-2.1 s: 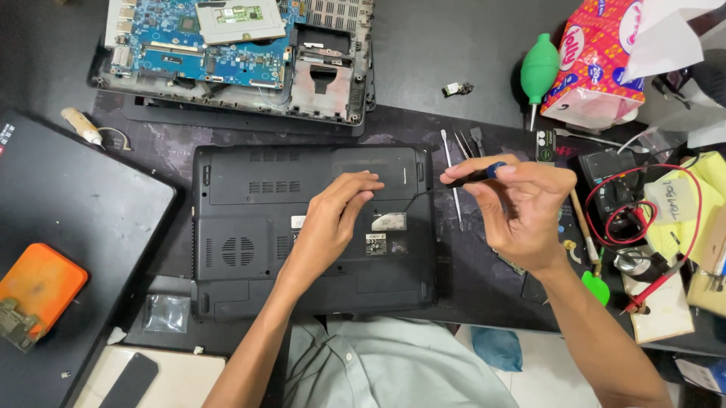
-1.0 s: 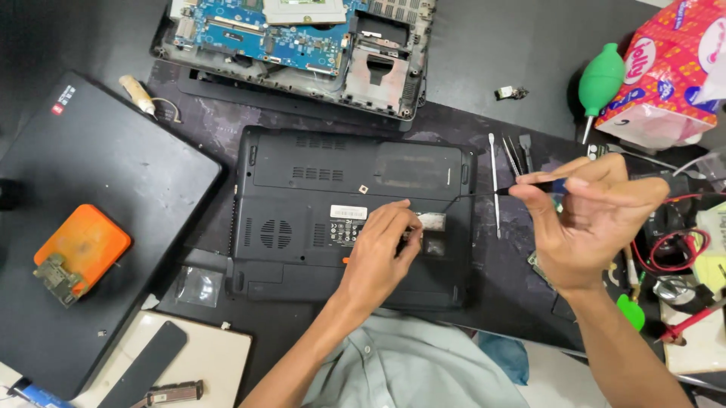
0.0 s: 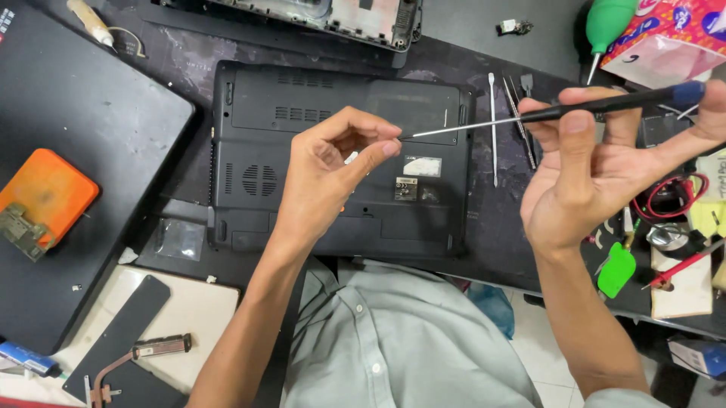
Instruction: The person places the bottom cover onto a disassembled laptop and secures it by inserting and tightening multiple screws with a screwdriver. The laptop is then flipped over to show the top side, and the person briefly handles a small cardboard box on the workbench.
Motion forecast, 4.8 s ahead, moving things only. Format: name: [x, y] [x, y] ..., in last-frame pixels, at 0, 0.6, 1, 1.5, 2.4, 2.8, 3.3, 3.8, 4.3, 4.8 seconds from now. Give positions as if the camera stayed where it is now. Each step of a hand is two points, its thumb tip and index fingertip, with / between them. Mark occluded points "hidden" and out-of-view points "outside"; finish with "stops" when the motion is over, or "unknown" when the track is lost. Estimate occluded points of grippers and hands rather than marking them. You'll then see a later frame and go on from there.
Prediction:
black Acer laptop: [340, 162] [340, 162] [357, 157] [366, 156] [394, 166] [384, 167] [347, 166] [347, 163] [345, 146] [345, 146]
black screwdriver with blue cap: [556, 112] [509, 113] [486, 136] [493, 147] [554, 180] [553, 175] [498, 217] [520, 231] [513, 191] [544, 162]
left hand: [397, 149]/[395, 135] [368, 169]/[360, 119] [254, 126]/[210, 98] [238, 99]/[218, 93] [272, 142]/[206, 106] [265, 141]/[214, 115] [245, 142]/[225, 123] [244, 133]/[237, 121] [244, 123]/[233, 114] [235, 114]/[216, 105]
right hand: [578, 125]/[701, 106] [537, 109]/[570, 76] [517, 131]/[518, 123] [530, 140]/[525, 131] [586, 154]/[572, 149] [589, 163]/[575, 161] [548, 195]/[530, 191] [570, 208]/[546, 202] [562, 170]/[538, 167] [593, 158]/[575, 152]

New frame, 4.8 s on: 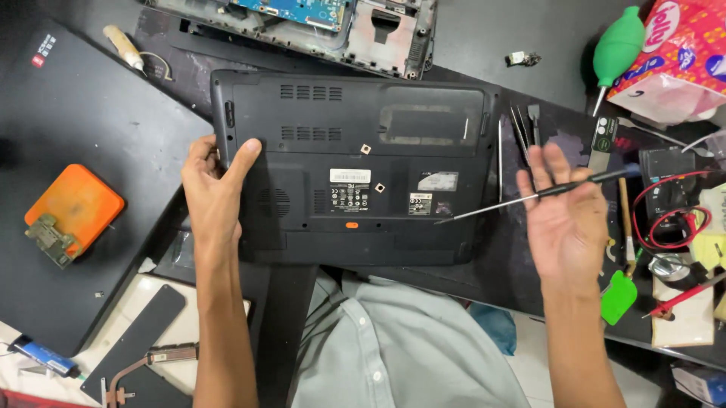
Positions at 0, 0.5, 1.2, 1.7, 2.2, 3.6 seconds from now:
black Acer laptop: [354, 172] [355, 167] [353, 167] [355, 170] [357, 172] [368, 190]
black screwdriver with blue cap: [542, 194] [557, 218] [415, 223] [419, 199] [406, 177] [541, 163]
left hand: [254, 143]/[236, 134] [258, 147]/[238, 142] [257, 144]/[237, 139] [263, 146]/[242, 142] [272, 144]/[246, 138] [438, 184]/[433, 180]
right hand: [588, 191]/[571, 185] [566, 217]/[661, 216] [399, 225]/[445, 240] [427, 208]/[447, 191] [411, 186]/[419, 164] [574, 162]/[643, 149]

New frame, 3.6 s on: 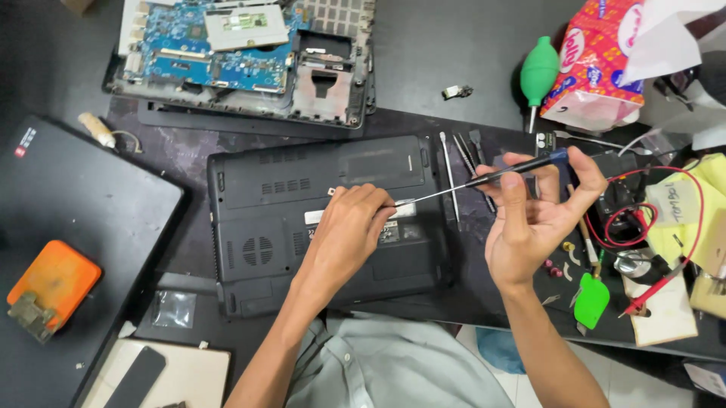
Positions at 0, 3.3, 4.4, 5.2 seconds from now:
black Acer laptop: [327, 227] [327, 237] [325, 264] [346, 203]
black screwdriver with blue cap: [485, 179] [517, 146] stops
right hand: [509, 177]/[567, 157] [431, 312]/[465, 268] [462, 327]/[469, 272] [462, 219]/[472, 191]

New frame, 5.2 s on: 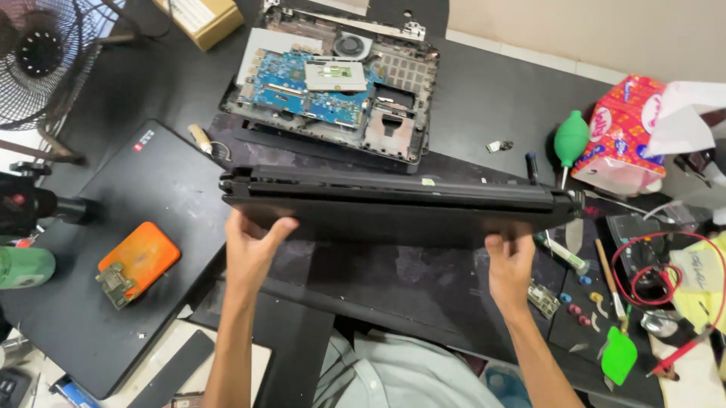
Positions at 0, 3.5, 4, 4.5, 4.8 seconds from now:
black Acer laptop: [397, 210] hidden hidden hidden [444, 280]
right hand: [492, 236]/[501, 215] outside unknown

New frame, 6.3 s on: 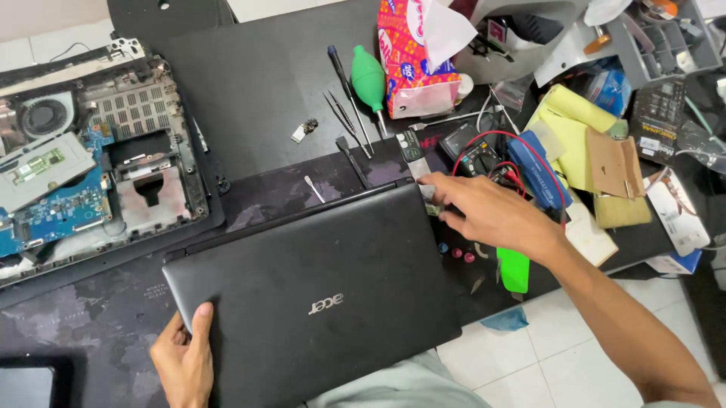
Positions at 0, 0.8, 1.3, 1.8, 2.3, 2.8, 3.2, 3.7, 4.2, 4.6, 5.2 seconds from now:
black Acer laptop: [320, 295] [308, 292] [346, 256] stops
stack of yellow paper sheets: [567, 134] [567, 134] [567, 134] [567, 134] [596, 150] [582, 127] [545, 168] [580, 161] [592, 178] [636, 209] [669, 98]
left hand: [206, 308]/[208, 304] [196, 294]/[184, 294] [306, 238]/[280, 253] [553, 122]/[547, 110] [562, 133]/[586, 120] [585, 104]/[590, 79] [545, 116]/[563, 107] [531, 97]/[541, 107] [546, 158]/[554, 152] [641, 213]/[650, 155] [642, 206]/[643, 181]

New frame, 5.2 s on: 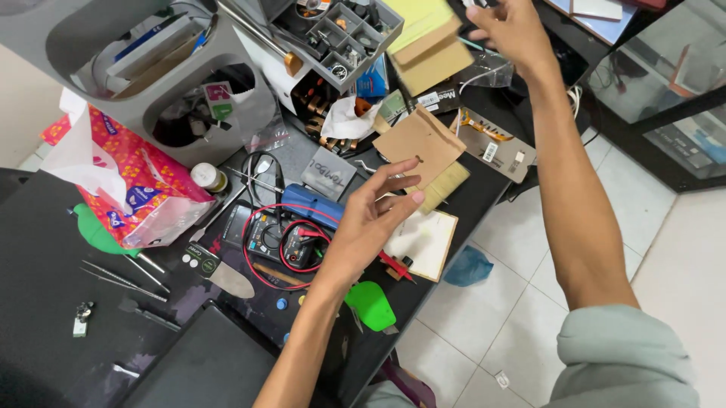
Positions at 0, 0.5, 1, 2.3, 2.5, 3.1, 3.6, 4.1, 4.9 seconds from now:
brown cardboard pieces: [420, 150] [420, 150] [420, 150] [417, 166] [414, 163] [437, 3] [402, 0] [402, 0] hidden
flat grey and orange package: [493, 145] [493, 145] [493, 145] [445, 163] [443, 163] outside hidden hidden hidden
crumpled white tissue: [348, 119] [348, 119] [348, 119] [348, 119] [348, 119] [348, 119] [358, 127] [372, 134] [264, 149]
left hand: [419, 199]/[416, 164] [460, 197]/[462, 174] [433, 181]/[421, 156] [438, 190]/[418, 160] [437, 186]/[418, 155] [419, 197]/[416, 174] [366, 160]/[368, 131] [350, 154]/[356, 121] [296, 179]/[297, 140]
right hand: [477, 13]/outside [563, 80]/[585, 47] [495, 151]/[513, 120] [441, 166]/[451, 154] [443, 167]/[452, 155] outside [431, 84]/[443, 77] [431, 138]/[436, 119] [367, 109]/[364, 97]

